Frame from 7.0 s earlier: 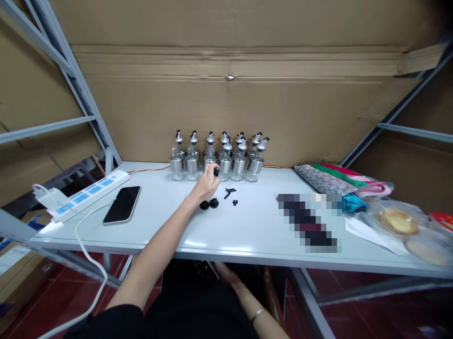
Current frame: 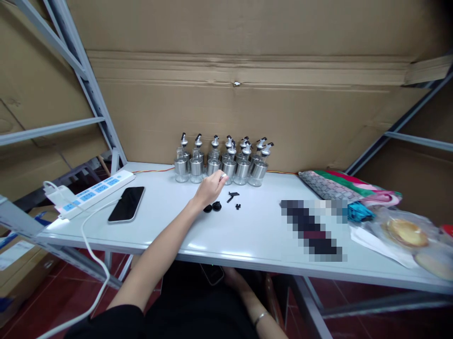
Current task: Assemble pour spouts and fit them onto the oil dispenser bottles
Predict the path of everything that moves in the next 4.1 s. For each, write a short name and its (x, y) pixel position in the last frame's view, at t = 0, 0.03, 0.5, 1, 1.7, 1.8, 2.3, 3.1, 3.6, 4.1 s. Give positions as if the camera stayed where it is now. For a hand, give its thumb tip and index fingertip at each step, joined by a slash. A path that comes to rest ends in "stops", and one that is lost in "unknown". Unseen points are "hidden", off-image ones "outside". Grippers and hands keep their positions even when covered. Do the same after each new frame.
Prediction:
silver metal pour spout: (224, 177) (224, 177) (225, 178) (226, 176) (228, 172) (230, 172) (231, 180) (228, 186) stops
left hand: (226, 176)/(224, 183) (226, 177)/(224, 183) (227, 178)/(225, 183) (222, 180)/(223, 169) (232, 184)/(229, 169) (232, 183)/(231, 168) (233, 185)/(234, 174) (234, 190)/(229, 182) (230, 192)/(224, 192) (229, 195)/(227, 197)
right hand: (217, 259)/(212, 254) (217, 259)/(212, 254) (210, 260)/(203, 257) (217, 180)/(205, 177) (231, 172)/(226, 173) (232, 170)/(230, 173) (231, 175)/(232, 178) (228, 172)/(230, 188) (228, 178)/(229, 192) (233, 175)/(237, 190)

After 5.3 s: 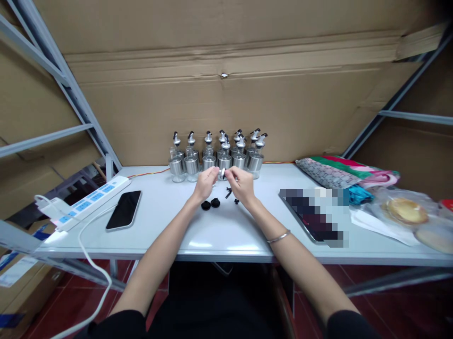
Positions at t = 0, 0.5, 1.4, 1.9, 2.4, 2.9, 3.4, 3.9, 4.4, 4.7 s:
silver metal pour spout: (222, 173) (225, 173) (212, 173) (216, 170) (215, 173) (205, 181) (207, 184) hidden hidden hidden
black round spout cap: hidden hidden (219, 174) (223, 171) (220, 174) (220, 195) (215, 198) hidden hidden hidden
left hand: (220, 165)/(215, 179) (222, 174)/(220, 173) (210, 165)/(203, 177) (212, 165)/(209, 176) (212, 168)/(212, 175) (202, 179)/(203, 180) (206, 189)/(206, 181) (204, 183)/(209, 183) stops
right hand: (227, 169)/(230, 181) (227, 162)/(231, 180) (218, 177)/(217, 174) (224, 169)/(224, 168) (222, 175)/(225, 173) (226, 195)/(216, 195) (223, 196)/(213, 196) (206, 210)/(206, 199) (205, 211)/(203, 203) (201, 214)/(201, 205)

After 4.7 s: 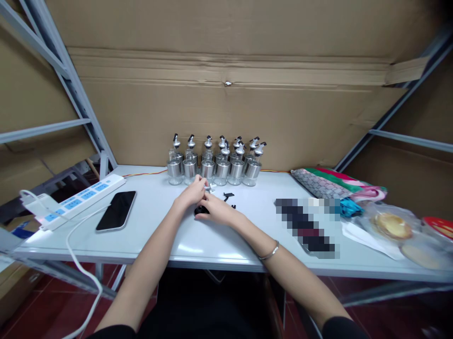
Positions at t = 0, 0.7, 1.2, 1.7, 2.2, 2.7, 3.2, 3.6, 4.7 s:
black round spout cap: (203, 210) (212, 214) stops
left hand: (203, 188)/(208, 187) (209, 197)/(213, 187) (209, 197)/(213, 192) (208, 195)/(213, 192) (208, 195)/(213, 192) (209, 194)/(212, 191) (209, 194)/(212, 191) (209, 194)/(212, 191) (207, 181)/(205, 175)
right hand: (196, 219)/(197, 209) (233, 194)/(228, 192) (229, 195)/(226, 196) (235, 199)/(229, 199) (233, 195)/(228, 192) (235, 195)/(228, 196) (233, 193)/(227, 194) (233, 190)/(225, 191) (224, 150)/(227, 142)

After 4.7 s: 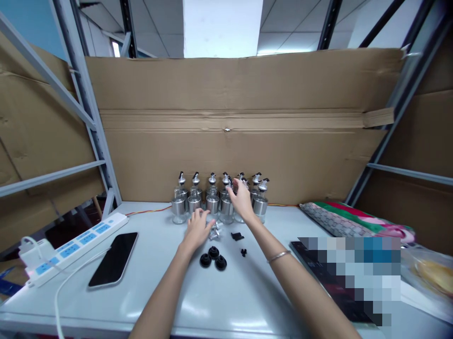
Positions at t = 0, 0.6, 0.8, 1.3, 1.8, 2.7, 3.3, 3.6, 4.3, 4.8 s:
glass and steel oil bottle: (228, 207) (228, 202) (222, 216) (227, 222) (229, 222) (223, 199) (230, 205) stops
silver pour spout with black lever: (233, 186) (239, 180) (235, 193) (239, 200) (241, 198) (277, 193) (263, 195) (258, 195) (220, 212) (225, 217)
left hand: (213, 220)/(210, 213) (225, 220)/(216, 199) (230, 227)/(222, 204) (235, 233)/(227, 210) (236, 234)/(227, 211) (229, 203)/(217, 191) (235, 212)/(229, 194) (232, 212)/(225, 191) (224, 220)/(221, 207) (230, 223)/(227, 217)
right hand: (229, 187)/(231, 179) (232, 185)/(233, 175) (230, 199)/(229, 188) (234, 206)/(232, 197) (240, 204)/(233, 197) (274, 194)/(270, 192) (260, 196)/(256, 195) (254, 197)/(252, 196) (219, 216)/(224, 218) outside

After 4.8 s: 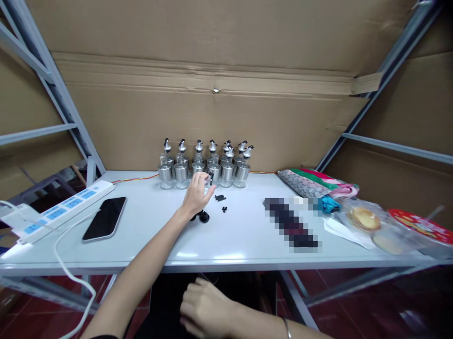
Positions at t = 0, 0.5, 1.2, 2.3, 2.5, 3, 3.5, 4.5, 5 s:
left hand: (213, 186)/(210, 180) (217, 189)/(215, 184) (218, 189)/(213, 186) (214, 188)/(211, 178) (214, 186)/(210, 177) (212, 187)/(209, 182) (213, 187)/(212, 177) (218, 190)/(217, 191) (216, 187)/(216, 191)
right hand: (185, 315)/(186, 306) (199, 286)/(202, 265) (204, 287)/(198, 273) (203, 284)/(202, 274) (203, 284)/(201, 273) (203, 283)/(201, 274) (202, 283)/(201, 272) stops

